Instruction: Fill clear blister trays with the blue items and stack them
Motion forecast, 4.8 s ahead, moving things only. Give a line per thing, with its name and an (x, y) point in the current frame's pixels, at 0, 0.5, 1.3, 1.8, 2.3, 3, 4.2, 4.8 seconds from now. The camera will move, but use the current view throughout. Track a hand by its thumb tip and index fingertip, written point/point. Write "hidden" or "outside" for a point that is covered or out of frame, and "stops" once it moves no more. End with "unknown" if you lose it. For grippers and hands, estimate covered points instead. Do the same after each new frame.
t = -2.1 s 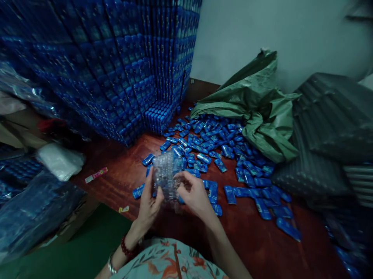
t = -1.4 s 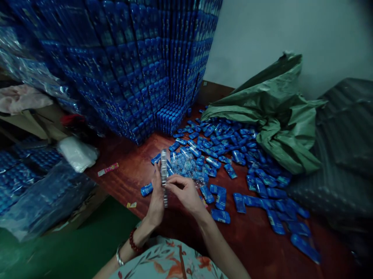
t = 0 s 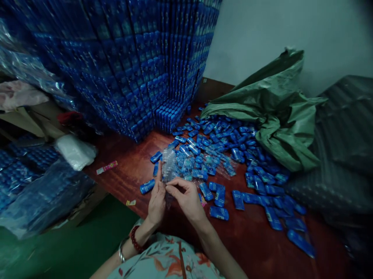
clear blister tray: (168, 177) (171, 179) (238, 174) (210, 217) (219, 218) (208, 230) (224, 207) (219, 207)
clear blister tray: (186, 162) (186, 162) (186, 162) (185, 163) (172, 152) (160, 142) stops
clear blister tray: (217, 163) (217, 163) (217, 163) (217, 163) (217, 163) (215, 163) (147, 149) (148, 154)
clear blister tray: (166, 175) (169, 176) (135, 152) (147, 156) stops
left hand: (161, 179)/(159, 163) (165, 182)/(162, 165) (132, 152)/(124, 146) (178, 156)/(176, 147) unknown
right hand: (165, 186)/(163, 189) (169, 186)/(168, 190) (246, 193)/(241, 192) (206, 242)/(204, 240) (207, 241)/(203, 239) (207, 251)/(203, 248) (209, 213)/(207, 203) (252, 148)/(254, 149)

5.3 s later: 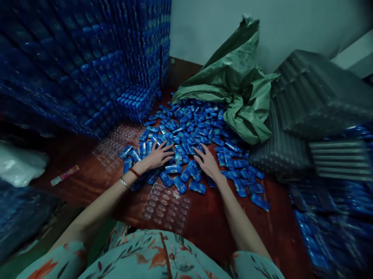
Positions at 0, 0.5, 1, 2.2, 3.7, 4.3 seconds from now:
clear blister tray: (167, 208) (164, 206) (158, 208) stops
small blue packet: (166, 179) (166, 179) (163, 179) (153, 184) hidden (163, 191)
small blue packet: (180, 184) (180, 184) (177, 186) (178, 185) (174, 185) (171, 190)
left hand: (170, 157)/(174, 155) (152, 216)/(155, 210) (167, 181)/(164, 169) (153, 185)/(154, 178) (155, 195)/(163, 193) (154, 195)/(164, 192)
right hand: (195, 155)/(194, 147) (185, 197)/(183, 190) (181, 188)/(184, 180) (190, 172)/(190, 166) (173, 172)/(172, 166) (174, 192)/(171, 185)

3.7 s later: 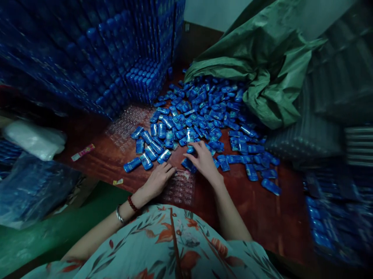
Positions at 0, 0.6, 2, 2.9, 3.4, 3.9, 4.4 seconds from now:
small blue packet: hidden (178, 170) (167, 162) stops
small blue packet: (189, 165) (187, 170) (178, 161) stops
small blue packet: hidden hidden (168, 182) (176, 174) (171, 167) stops
small blue packet: hidden hidden (196, 180) (184, 176) (182, 168) stops
small blue packet: hidden hidden hidden hidden (146, 162) (144, 161) (171, 173)
left hand: (168, 174)/(176, 172) (167, 174)/(176, 172) (157, 188)/(161, 181) (171, 183)/(175, 181) (152, 170)/(153, 159) (145, 168)/(150, 158) (165, 182)/(174, 177)
right hand: (186, 154)/(185, 148) (187, 172)/(183, 165) (198, 186)/(195, 177) (187, 182)/(179, 181) (202, 168)/(197, 161) (193, 155)/(188, 149) (201, 160)/(203, 151)

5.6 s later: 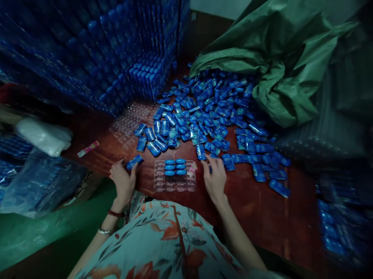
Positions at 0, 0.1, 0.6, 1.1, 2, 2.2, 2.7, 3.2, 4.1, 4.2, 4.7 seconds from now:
small blue packet: (134, 162) (133, 161) (161, 180) (168, 177) (167, 172) stops
small blue packet: (200, 152) (201, 151) (192, 179) (183, 179) (177, 175) stops
small blue packet: (153, 149) (153, 149) (153, 149) (153, 149) (155, 149) (150, 156) (139, 172) (161, 184) (165, 179) stops
small blue packet: hidden hidden (215, 171) (215, 171) (197, 179) (187, 186) (178, 188) (177, 189) (177, 182) stops
left hand: (139, 165)/(129, 159) (136, 163)/(126, 160) (155, 185)/(161, 178) (167, 185)/(174, 179) (158, 153)/(155, 140) (151, 158)/(147, 146) (138, 177)/(137, 167) (154, 196)/(162, 186) (163, 187)/(170, 181) (163, 185)/(171, 180) (156, 164)/(160, 162)
right hand: (199, 162)/(201, 155) (199, 153)/(204, 151) (197, 183)/(195, 178) (183, 183)/(176, 180) (200, 182)/(195, 174) (192, 190)/(186, 180) (181, 192)/(177, 191) (183, 194)/(177, 186) (182, 188)/(174, 184) (181, 187)/(174, 185) (176, 181)/(175, 172)

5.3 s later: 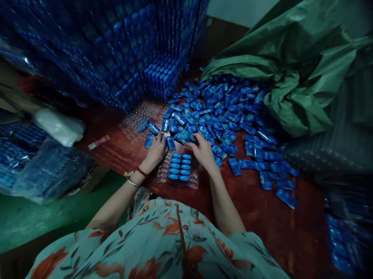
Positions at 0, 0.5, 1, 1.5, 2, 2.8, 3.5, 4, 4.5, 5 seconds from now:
small blue packet: (161, 139) (158, 178) (164, 189) (165, 182) (170, 185) (170, 180) stops
small blue packet: (189, 139) (188, 185) (185, 188) (189, 193) (183, 188) (181, 184) stops
small blue packet: (171, 143) (171, 143) (171, 143) (171, 143) (171, 143) (171, 143) (164, 149) (167, 150) (169, 150) (169, 153)
small blue packet: hidden (214, 160) (214, 160) (214, 160) (214, 160) (216, 158) (213, 164) (198, 160) (200, 159) (197, 161)
left hand: (166, 146)/(166, 136) (158, 180)/(161, 174) (163, 190)/(165, 186) (163, 182)/(164, 179) (166, 193)/(174, 185) (169, 145)/(165, 136) (162, 149)/(160, 145) (163, 152)/(166, 150) (162, 151)/(166, 151) (165, 155)/(172, 155)
right hand: (188, 144)/(187, 139) (196, 190)/(188, 184) (191, 191)/(185, 185) (196, 190)/(196, 186) (189, 193)/(183, 187) (216, 169)/(212, 163) (216, 168)/(214, 163) (205, 163)/(198, 157) (204, 162)/(199, 158) (199, 163)/(192, 161)

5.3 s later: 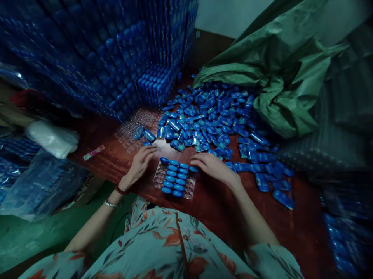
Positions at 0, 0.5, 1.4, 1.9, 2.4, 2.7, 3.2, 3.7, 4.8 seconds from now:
small blue packet: (147, 145) (149, 149) (161, 165) (162, 166) (164, 163) stops
small blue packet: hidden (185, 140) (192, 174) (192, 174) (194, 174) stops
small blue packet: hidden hidden hidden hidden hidden hidden (160, 132) (167, 137) (163, 169)
small blue packet: hidden hidden hidden hidden (181, 140) (181, 140) (181, 140) (179, 142) (194, 179)
left hand: (153, 153)/(158, 150) (147, 154)/(152, 148) (158, 168)/(158, 165) (157, 167)/(163, 163) (158, 164)/(164, 161) (161, 163)/(168, 161) (162, 136)/(164, 129) (161, 138)/(166, 131) (162, 172)/(169, 169)
right hand: (191, 158)/(189, 159) (186, 148)/(184, 140) (193, 176)/(189, 175) (192, 177)/(187, 170) (178, 169)/(175, 163) (164, 166)/(164, 161) (165, 161)/(167, 162) (177, 145)/(177, 136) (202, 184)/(193, 177)

